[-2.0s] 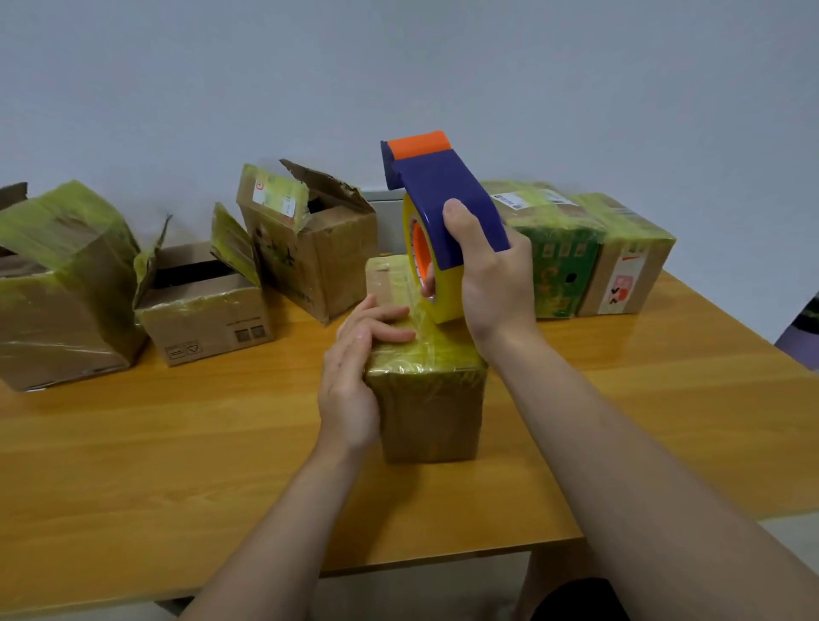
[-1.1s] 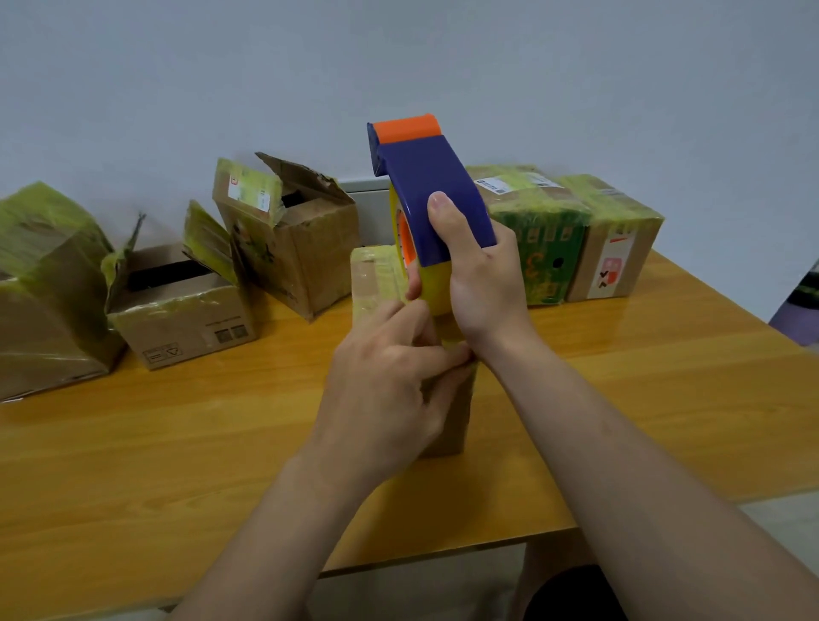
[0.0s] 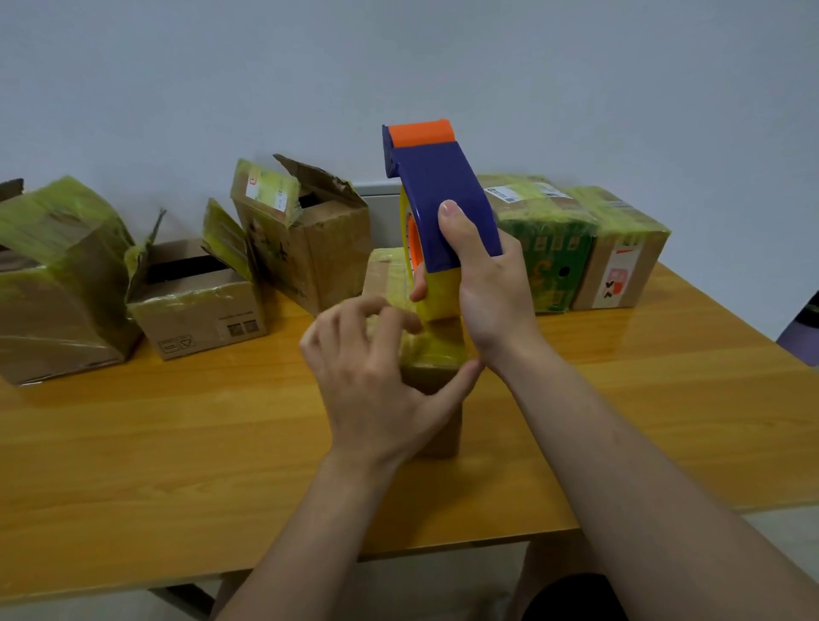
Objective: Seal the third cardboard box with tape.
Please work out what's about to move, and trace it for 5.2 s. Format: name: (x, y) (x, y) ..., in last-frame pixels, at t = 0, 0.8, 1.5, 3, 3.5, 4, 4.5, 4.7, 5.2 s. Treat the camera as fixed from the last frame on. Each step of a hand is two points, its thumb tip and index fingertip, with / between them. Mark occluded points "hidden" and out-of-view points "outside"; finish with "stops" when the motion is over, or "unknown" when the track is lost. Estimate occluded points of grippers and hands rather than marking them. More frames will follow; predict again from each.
blue and orange tape dispenser with yellow tape: (438, 218) (437, 217) (455, 219) (444, 212) (474, 223) (476, 241) (538, 255) (554, 263) (603, 313)
narrow cardboard box with yellow-taped top: (416, 356) (413, 361) (421, 360) (426, 385) (425, 412) (436, 382) (446, 391) stops
left hand: (474, 348)/(411, 328) (359, 314)/(338, 268) (410, 311)/(411, 337) (332, 324)/(376, 304) (479, 386)/(445, 334) (464, 391)/(450, 313) (375, 188)/(412, 231) (396, 241)/(421, 246) (410, 302)/(415, 316)
right hand: (451, 207)/(426, 230) (448, 222)/(421, 244) (464, 223)/(438, 234) (458, 172)/(441, 217) (491, 183)/(467, 218) (504, 146)/(474, 225) (580, 170)/(546, 246) (605, 187)/(551, 235) (635, 237)/(591, 276)

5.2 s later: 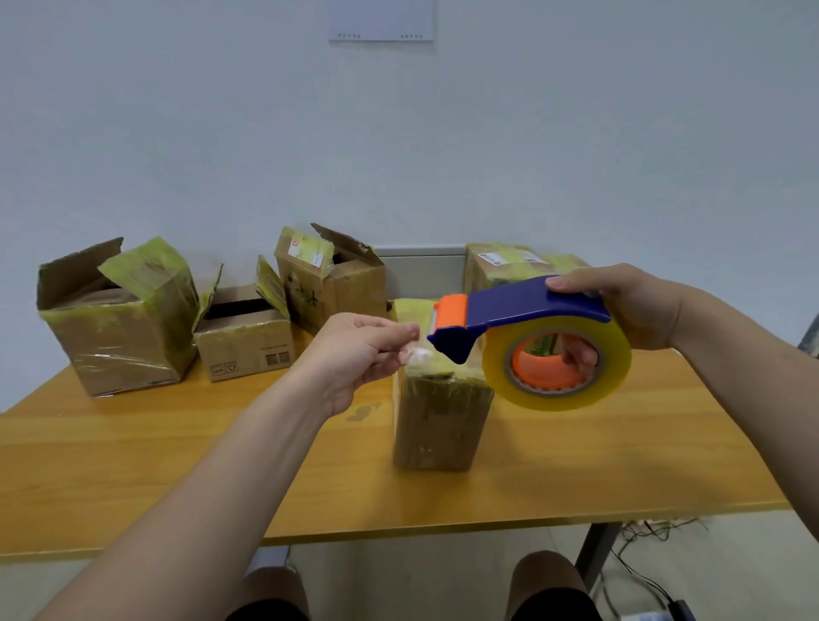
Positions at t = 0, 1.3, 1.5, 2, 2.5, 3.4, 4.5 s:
blue and orange tape dispenser with yellow tape: (537, 335) (540, 340) (547, 343) (541, 342) (521, 346) (485, 342) (551, 342)
narrow cardboard box with yellow-taped top: (439, 394) (439, 394) (439, 394) (439, 394) (439, 394) (408, 386) (419, 382)
left hand: (415, 329)/(418, 339) (410, 336)/(407, 351) (417, 345)/(409, 357) (419, 350)/(411, 357) (407, 359)/(403, 358) (428, 315)/(446, 337) (483, 344)/(475, 352)
right hand: (551, 288)/(531, 313) (539, 281)/(519, 336) (551, 303)/(528, 345) (537, 307)/(523, 338) (507, 316)/(505, 344) (470, 306)/(476, 335) (527, 309)/(533, 345)

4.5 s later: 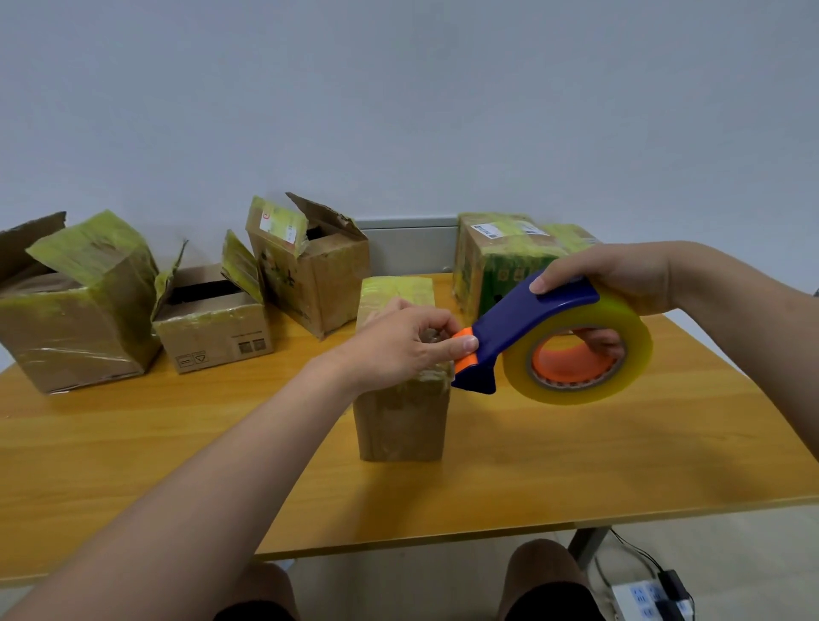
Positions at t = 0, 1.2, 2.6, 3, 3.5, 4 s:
blue and orange tape dispenser with yellow tape: (558, 335) (524, 306) (403, 250) (405, 250) (408, 249) (419, 249)
narrow cardboard box with yellow-taped top: (403, 382) (401, 385) (390, 368) (395, 369) (401, 369) (403, 372)
left hand: (477, 337)/(467, 343) (471, 378)/(445, 352) (355, 331)/(393, 345) (374, 359)/(391, 339) (427, 371)/(410, 365) (444, 375)/(427, 372)
right hand: (529, 297)/(535, 338) (472, 268)/(507, 293) (395, 244)/(392, 264) (395, 245)/(391, 264) (398, 245)/(393, 265) (412, 244)/(404, 263)

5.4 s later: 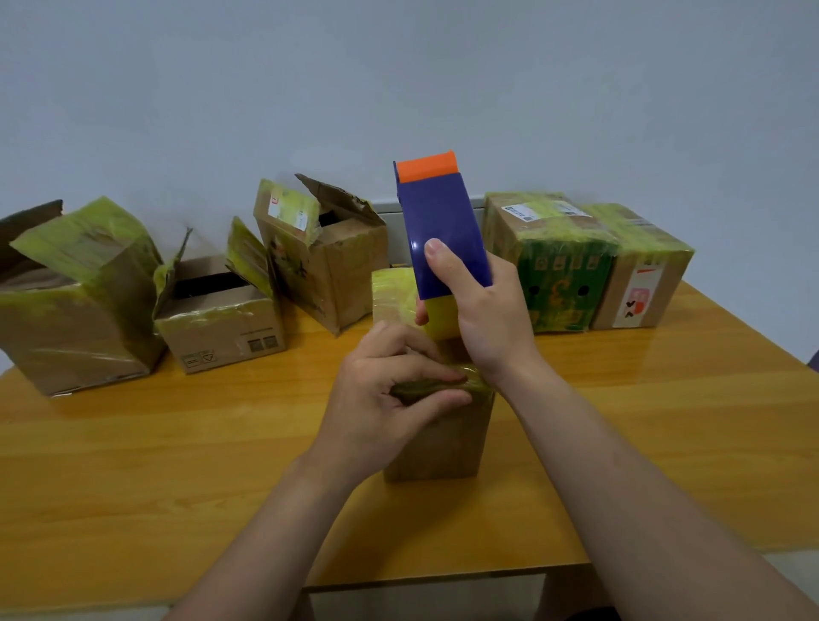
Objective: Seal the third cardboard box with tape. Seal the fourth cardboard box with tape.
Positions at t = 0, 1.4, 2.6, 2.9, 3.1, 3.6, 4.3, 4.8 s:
blue and orange tape dispenser with yellow tape: (442, 239) (485, 235) (556, 279) (563, 277) (546, 275) (460, 258) (468, 261) (441, 259)
narrow cardboard box with yellow-taped top: (433, 384) (393, 411) (435, 331) (471, 293) (477, 283) (443, 311) stops
brown cardboard box with black calligraphy: (322, 259) (322, 259) (322, 259) (322, 259) (322, 259) (329, 254) (351, 309) (300, 407)
left hand: (462, 389)/(454, 376) (397, 295)/(345, 281) (470, 339)/(413, 283) (484, 293)/(447, 257) (490, 280)/(461, 244) (372, 260)/(358, 221) (364, 300)/(361, 276) (325, 261)/(306, 272)
right hand: (435, 244)/(424, 267) (471, 227)/(463, 246) (555, 266)/(525, 300) (560, 269)/(538, 293) (543, 272)/(522, 289) (457, 249)/(440, 278) (465, 248)/(448, 277) (435, 237)/(426, 265)

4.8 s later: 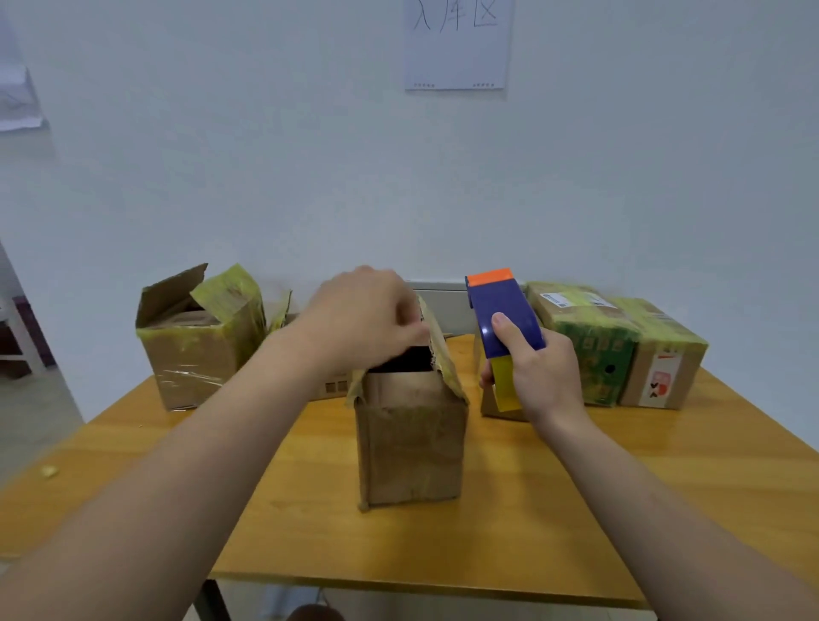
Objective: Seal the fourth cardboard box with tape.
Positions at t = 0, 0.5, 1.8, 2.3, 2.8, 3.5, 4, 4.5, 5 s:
blue and orange tape dispenser with yellow tape: (502, 330) (471, 339) (485, 340) (481, 339) (503, 349) (471, 346) (470, 342) (501, 348) (484, 353)
brown cardboard box with black calligraphy: (409, 416) (409, 417) (433, 451) (454, 459) (469, 457) stops
left hand: (427, 325)/(411, 331) (436, 355)/(417, 329) (411, 427)/(423, 373) (449, 448)/(426, 368) (388, 327)/(408, 349) (372, 341)/(398, 351) (388, 352)/(398, 358) (389, 365)/(397, 374) (382, 374)/(383, 391)
right hand: (499, 316)/(490, 333) (464, 319)/(455, 347) (500, 296)/(484, 314) (510, 276)/(500, 302) (527, 296)/(504, 312) (492, 296)/(478, 313) (493, 295)/(473, 308) (502, 300)/(498, 314) (467, 295)/(467, 315)

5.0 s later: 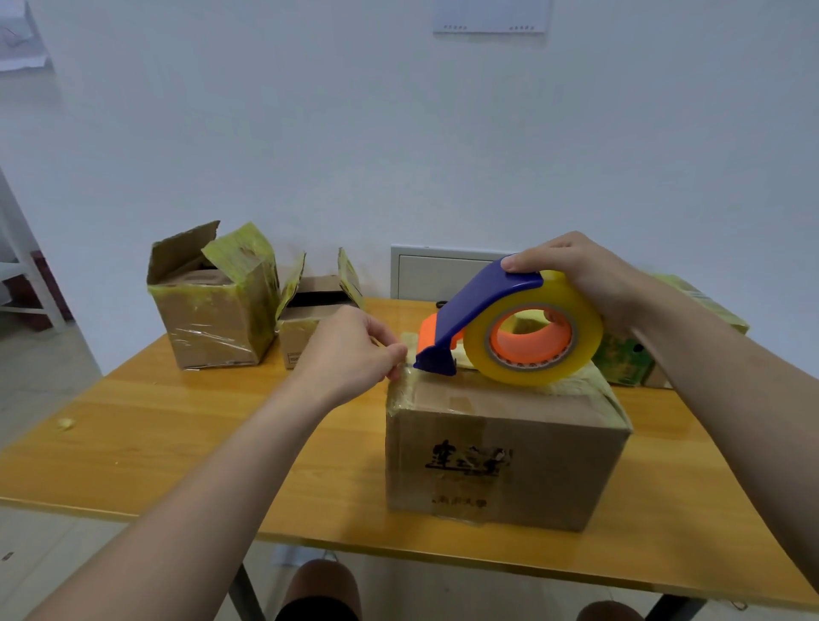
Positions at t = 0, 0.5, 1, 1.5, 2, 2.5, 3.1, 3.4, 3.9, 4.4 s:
blue and orange tape dispenser with yellow tape: (516, 324) (501, 326) (499, 328) (501, 329) (503, 325) (512, 327) (586, 335) (591, 328) (643, 344) (598, 336)
brown cardboard box with black calligraphy: (502, 435) (502, 435) (502, 435) (496, 428) (498, 428) (500, 428) (504, 432) (510, 432) (512, 435) (481, 426)
left hand: (402, 342)/(403, 360) (399, 353)/(389, 373) (394, 281)/(407, 275) (417, 331)/(434, 322) (496, 384)/(466, 312) (493, 390)/(459, 295) (533, 411)/(473, 338) (543, 420)/(489, 329) (553, 422)/(497, 330) (562, 429)/(503, 330)
right hand: (501, 260)/(498, 282) (475, 262)/(482, 286) (472, 264)/(481, 286) (477, 263)/(482, 286) (496, 268)/(489, 291) (503, 264)/(498, 289) (556, 271)/(557, 298) (591, 275)/(571, 284) (616, 277)/(607, 305) (590, 269)/(573, 289)

